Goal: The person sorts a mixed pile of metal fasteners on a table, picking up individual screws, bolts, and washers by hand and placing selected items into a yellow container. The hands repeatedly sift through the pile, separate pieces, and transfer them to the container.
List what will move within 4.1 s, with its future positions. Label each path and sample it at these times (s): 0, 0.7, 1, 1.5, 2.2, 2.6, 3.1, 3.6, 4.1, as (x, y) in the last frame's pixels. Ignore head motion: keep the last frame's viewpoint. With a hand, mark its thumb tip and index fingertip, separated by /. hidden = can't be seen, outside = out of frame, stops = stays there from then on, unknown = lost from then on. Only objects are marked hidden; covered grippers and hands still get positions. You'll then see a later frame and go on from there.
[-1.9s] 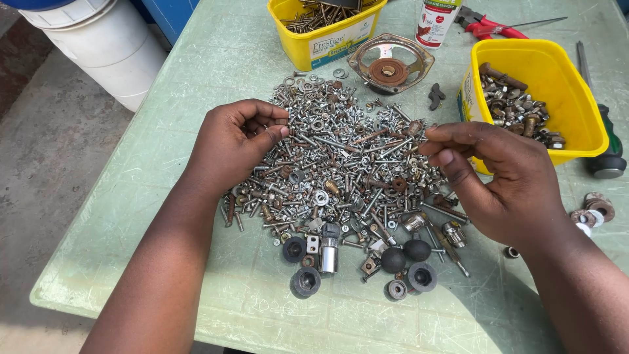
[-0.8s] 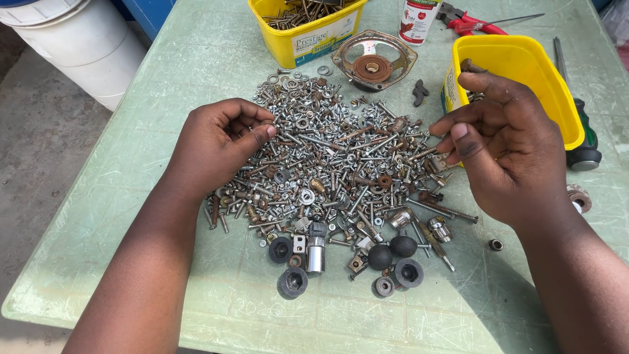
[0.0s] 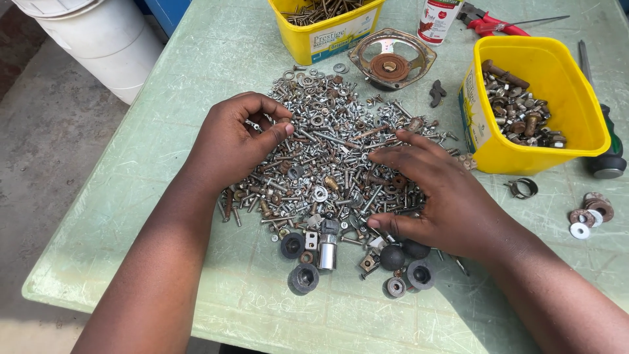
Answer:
handful of small silver screws: (254, 126) (245, 112) (241, 106) hidden hidden hidden hidden hidden hidden
left hand: (289, 127)/(288, 119) (261, 107)/(258, 106) (262, 103)/(263, 98) (263, 101)/(266, 101) (249, 110)/(263, 110) (260, 121)/(281, 122) (251, 118)/(274, 115) (285, 124)/(300, 111) (314, 152)/(313, 147)
right hand: (373, 227)/(370, 158) (388, 215)/(379, 193) (387, 204)/(380, 188) (381, 202)/(377, 185) (380, 204)/(378, 189) (382, 206)/(373, 189) (384, 209)/(376, 193) (388, 201)/(385, 182) (445, 166)/(414, 161)

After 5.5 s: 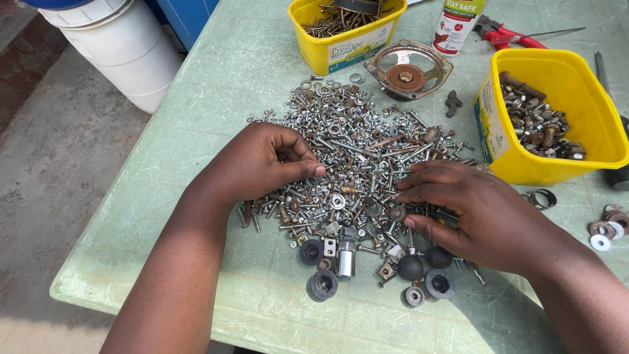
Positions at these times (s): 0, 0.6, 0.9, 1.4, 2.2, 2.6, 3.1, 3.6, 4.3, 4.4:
left hand: (323, 173)/(316, 171) (327, 171)/(316, 171) (325, 169)/(319, 168) (289, 117)/(298, 92) (276, 109)/(272, 99) (269, 114)/(271, 101) (276, 116)/(274, 105) (279, 112)/(280, 121) (297, 132)/(297, 122) (295, 132)/(299, 124)
right hand: (407, 223)/(395, 201) (433, 196)/(426, 165) (434, 196)/(415, 174) (416, 196)/(409, 177) (330, 150)/(303, 134) (334, 158)/(321, 136) (359, 157)/(346, 138) (348, 151)/(327, 148) (359, 154)/(326, 144) (354, 154)/(338, 154)

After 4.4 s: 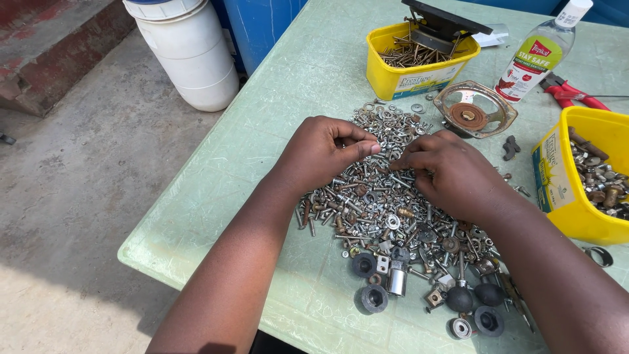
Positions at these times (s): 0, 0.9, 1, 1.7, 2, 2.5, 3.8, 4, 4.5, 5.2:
short rusty bolt: hidden hidden hidden (458, 201) (453, 199) (455, 198) (341, 81) (343, 82) (349, 87) (363, 100)
left hand: (375, 143)/(379, 137) (375, 153)/(386, 145) (379, 162)/(384, 151) (445, 202)/(449, 183) (450, 210)/(457, 186) (447, 204)/(459, 187) (343, 86)/(344, 74) (347, 89)/(346, 76) (353, 94)/(353, 80) (368, 107)/(367, 96)
right hand: (418, 174)/(401, 172) (482, 211)/(478, 199) (483, 210)/(478, 197) (470, 210)/(463, 197) (470, 213)/(463, 198) (471, 212)/(466, 197) (461, 219)/(452, 193) (459, 219)/(450, 194) (448, 230)/(442, 196) (416, 222)/(413, 217)

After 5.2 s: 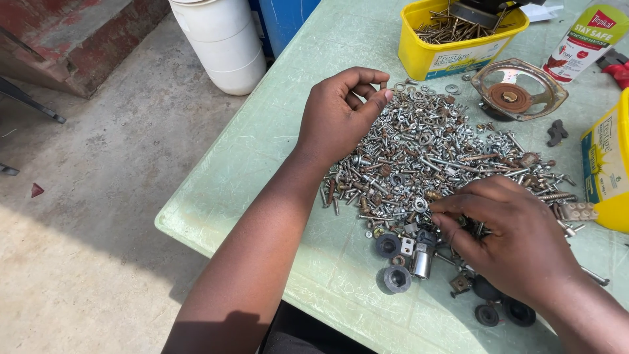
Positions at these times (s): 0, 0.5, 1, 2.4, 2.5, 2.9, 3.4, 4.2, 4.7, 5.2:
short rusty bolt: (384, 86) (399, 101) (432, 128) (521, 173) (525, 177) (522, 174) (532, 179) (530, 176) (505, 144) (494, 155)
small tarnished hex nut: hidden hidden (524, 177) (538, 176) (533, 180) (528, 176) (529, 181) (534, 182) (530, 188) hidden
left hand: (388, 93)/(389, 81) (403, 111)/(405, 93) (432, 140)/(442, 120) (520, 186)/(535, 162) (524, 187)/(541, 168) (521, 185)/(535, 162) (527, 187)/(543, 168) (530, 182)/(533, 171) (504, 154)/(509, 145) (491, 162)/(501, 151)
right hand: (435, 218)/(432, 212) (375, 199)/(372, 201) (541, 178)/(539, 178) (539, 187)/(545, 166) (534, 189)/(537, 174) (531, 189)/(530, 167) (535, 184)/(529, 188) (532, 191)/(547, 184) (533, 191)/(541, 186) (512, 209)/(503, 178)

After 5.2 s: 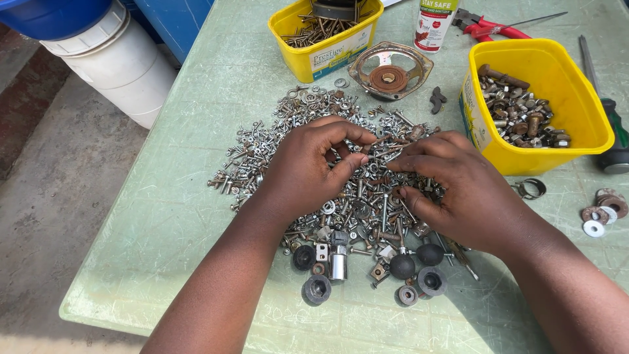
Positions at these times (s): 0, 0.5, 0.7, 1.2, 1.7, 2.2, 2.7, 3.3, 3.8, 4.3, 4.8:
short rusty bolt: (366, 149) (367, 152) (368, 154) (373, 158) (374, 161) (370, 164) (373, 165) (388, 177) (390, 163) (393, 167) (375, 145)
left hand: (365, 156)/(370, 144) (368, 160)/(373, 146) (370, 163)/(372, 148) (376, 167)/(374, 160) (375, 172)/(374, 157) (371, 172)/(374, 159) (377, 177)/(377, 162) (391, 187)/(393, 170) (393, 176)/(393, 155) (396, 179)/(399, 159) (376, 155)/(381, 138)
right hand: (401, 193)/(386, 165) (408, 171)/(394, 158) (431, 159)/(418, 148) (434, 162)/(420, 155) (502, 107)/(503, 95) (458, 206)/(444, 203) (451, 212)/(437, 203) (416, 168)/(412, 162) (406, 171)/(400, 153) (398, 173)/(398, 170) (418, 179)/(415, 164)

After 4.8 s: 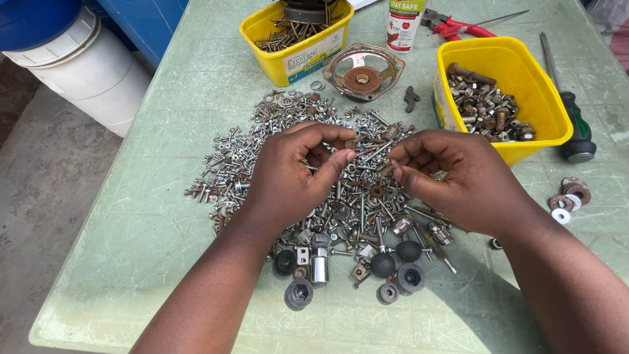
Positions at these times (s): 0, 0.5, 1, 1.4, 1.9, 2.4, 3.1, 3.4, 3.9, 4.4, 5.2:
short rusty bolt: (350, 145) (349, 149) (347, 151) (345, 150) (345, 153) (348, 158) (349, 164) (349, 166) (344, 172) (316, 147) (320, 156)
left hand: (352, 154)/(355, 137) (351, 160)/(352, 143) (349, 161)/(349, 146) (348, 161)/(346, 147) (349, 163)/(346, 150) (351, 170)/(351, 153) (352, 173)/(354, 158) (352, 177)/(355, 159) (343, 180)/(349, 167) (315, 155)/(323, 142) (323, 163)/(326, 153)
right hand: (395, 175)/(391, 162) (458, 114)/(453, 115) (454, 117)/(449, 108) (445, 132)/(443, 124) (429, 175)/(406, 158) (420, 175)/(408, 157) (407, 192)/(395, 182) (411, 187)/(405, 182) (398, 190)/(400, 176) (403, 184)/(399, 173) (460, 186)/(445, 170)

